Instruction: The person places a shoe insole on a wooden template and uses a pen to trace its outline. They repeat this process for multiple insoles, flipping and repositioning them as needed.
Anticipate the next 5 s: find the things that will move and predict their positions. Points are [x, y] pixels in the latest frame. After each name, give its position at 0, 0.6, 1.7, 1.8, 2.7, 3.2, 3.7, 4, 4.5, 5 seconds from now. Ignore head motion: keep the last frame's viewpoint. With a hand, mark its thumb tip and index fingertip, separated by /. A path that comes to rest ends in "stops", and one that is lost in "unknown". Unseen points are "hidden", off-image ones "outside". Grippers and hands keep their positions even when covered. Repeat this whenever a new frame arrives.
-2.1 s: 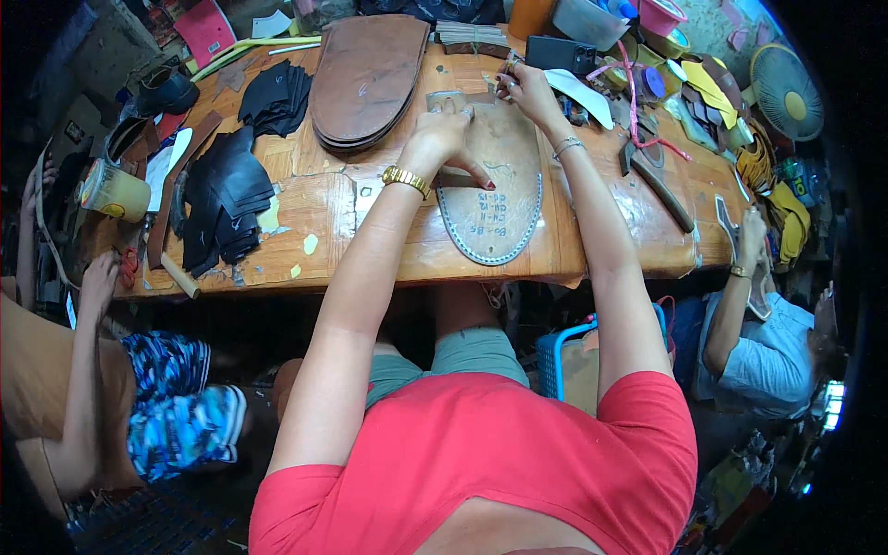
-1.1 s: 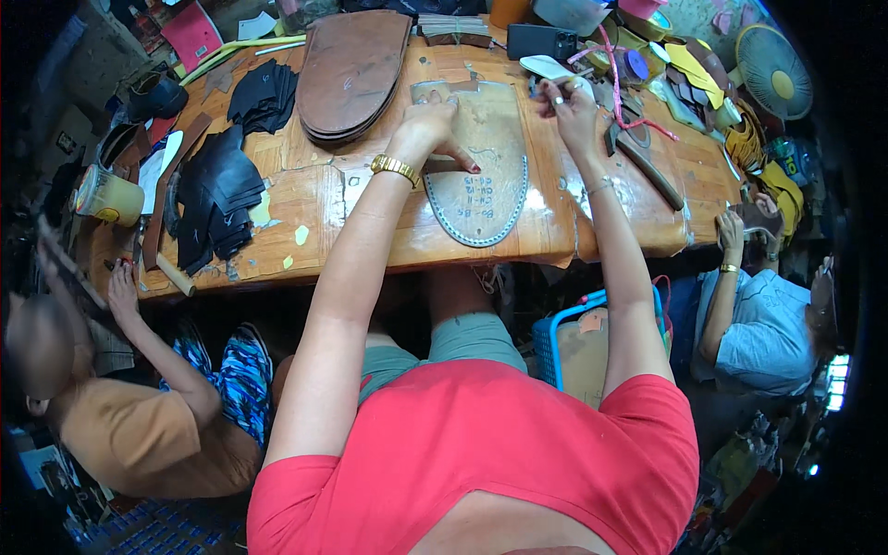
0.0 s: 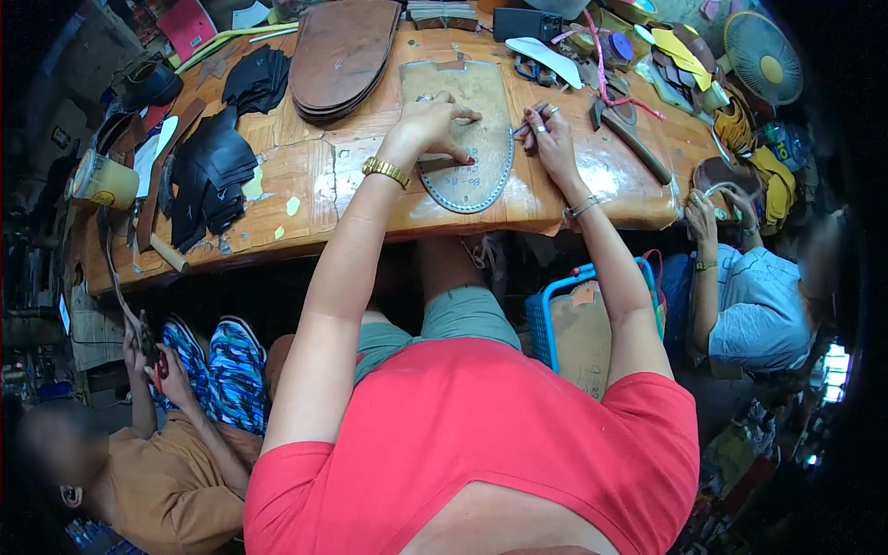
marking pen: [531, 125] [532, 131] [526, 144] [531, 141] [526, 148] [530, 147] [523, 154] [522, 157] [526, 156] [520, 165]
right hand: [526, 113]/[522, 120] [527, 121]/[523, 129] [519, 142]/[515, 151] [522, 135]/[517, 147] [514, 147]/[513, 153] [518, 141]/[517, 151] [509, 152]/[510, 150] [512, 151]/[511, 153] [511, 153]/[509, 164] [509, 157]/[509, 165]

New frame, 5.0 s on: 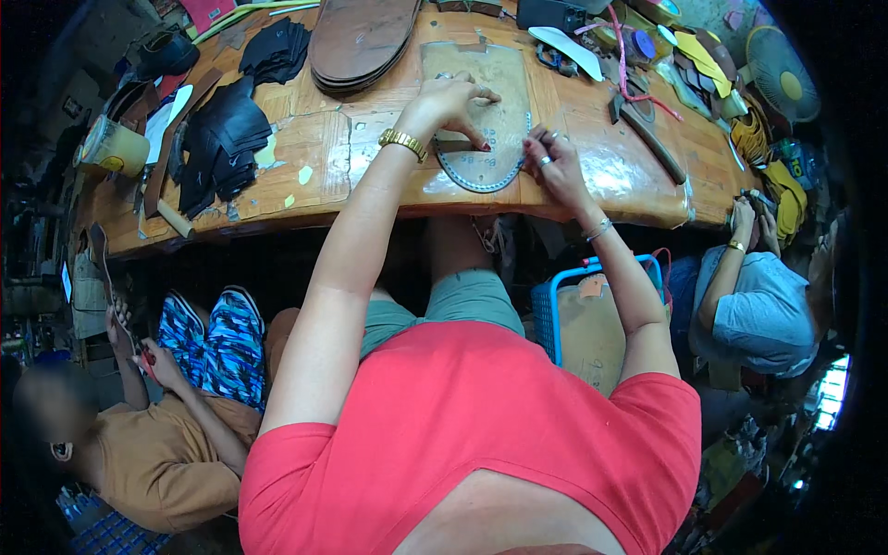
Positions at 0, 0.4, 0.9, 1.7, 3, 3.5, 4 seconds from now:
marking pen: [537, 150] [530, 153] [525, 155] [515, 159] [487, 162] [476, 159] [469, 160]
left hand: [481, 150]/[498, 98] [481, 150]/[498, 98] [480, 150]/[497, 97] [480, 149]/[499, 97] [473, 142]/[495, 96] [470, 135]/[489, 94] [464, 131]/[482, 94]
right hand: [527, 141]/[526, 150] [518, 148]/[519, 153] [515, 152]/[513, 158] [503, 159]/[504, 166] [476, 165]/[481, 168] [469, 165]/[473, 168] [464, 162]/[467, 162]

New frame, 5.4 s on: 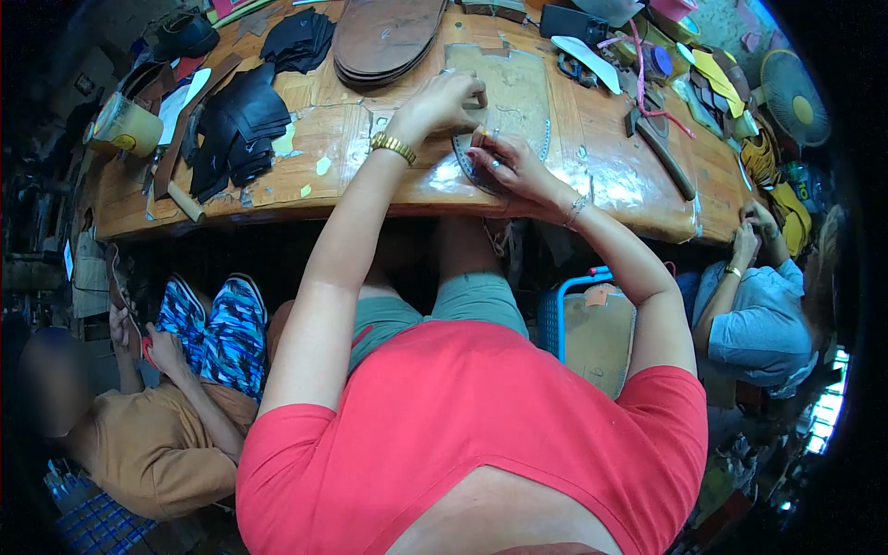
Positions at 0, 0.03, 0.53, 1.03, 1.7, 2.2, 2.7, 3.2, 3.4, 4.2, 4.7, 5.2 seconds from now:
marking pen: [476, 148] [475, 148] [474, 152] [480, 132] [479, 124] [458, 133] [468, 113] [465, 104] [460, 108] [469, 88] [459, 88] [466, 81]
left hand: [475, 124]/[480, 101] [474, 122]/[479, 100] [462, 130]/[464, 112] [453, 144]/[465, 114] [454, 168]/[464, 116] [452, 170]/[455, 110] [456, 170]/[458, 101] [458, 169]/[455, 92] [457, 168]/[452, 87] [459, 170]/[446, 82] stops
right hand: [472, 154]/[475, 151] [472, 153]/[475, 150] [470, 155]/[472, 150] [471, 134]/[473, 145] [469, 125]/[467, 126] [453, 130]/[453, 121] [458, 114]/[456, 109] [458, 107]/[456, 101] [449, 113]/[449, 105] [458, 93]/[457, 94] [451, 92]/[452, 87] [462, 77]/[460, 80]

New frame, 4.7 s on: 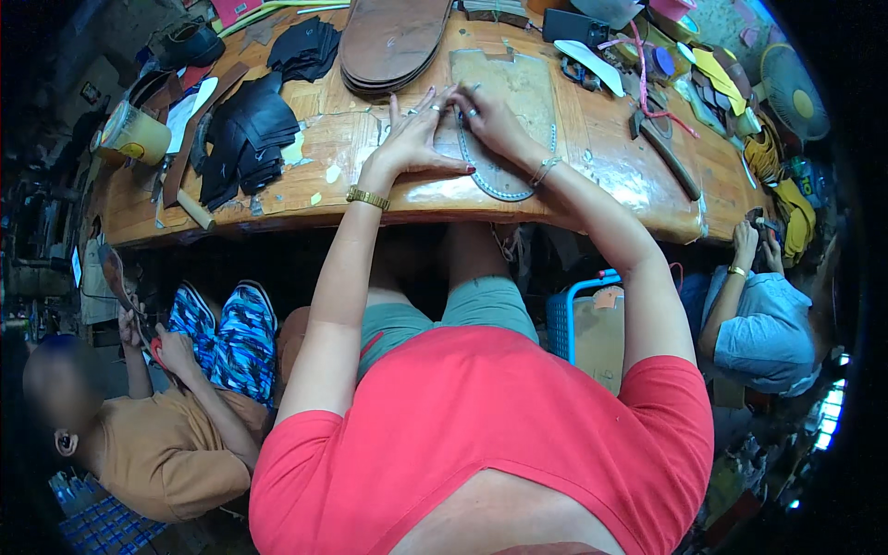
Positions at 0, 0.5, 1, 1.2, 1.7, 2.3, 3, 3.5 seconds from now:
tan perforated insole template: [506, 122] [506, 122] [506, 122] [503, 122] [600, 99] [617, 129] [607, 128] [564, 144]
marking pen: [465, 96] [472, 88] [569, 116] [570, 116] [632, 135] [648, 164] [643, 164] [622, 153]
brown leather insole piece: hidden hidden hidden hidden [504, 127] [499, 120] [397, 11] [396, 30]
left hand: [468, 174]/[453, 86] [467, 175]/[450, 88] [468, 174]/[450, 84] [472, 156]/[448, 76] [466, 70]/[472, 62] [478, 113]/[444, 87] outside [374, 31]/[352, 7]
right hand: [457, 99]/[458, 94] [468, 84]/[466, 87] [557, 114]/[556, 109] [552, 109]/[555, 106] [616, 121]/[626, 116] [635, 152]/[645, 149] [629, 151]/[640, 147] [600, 147]/[608, 141]

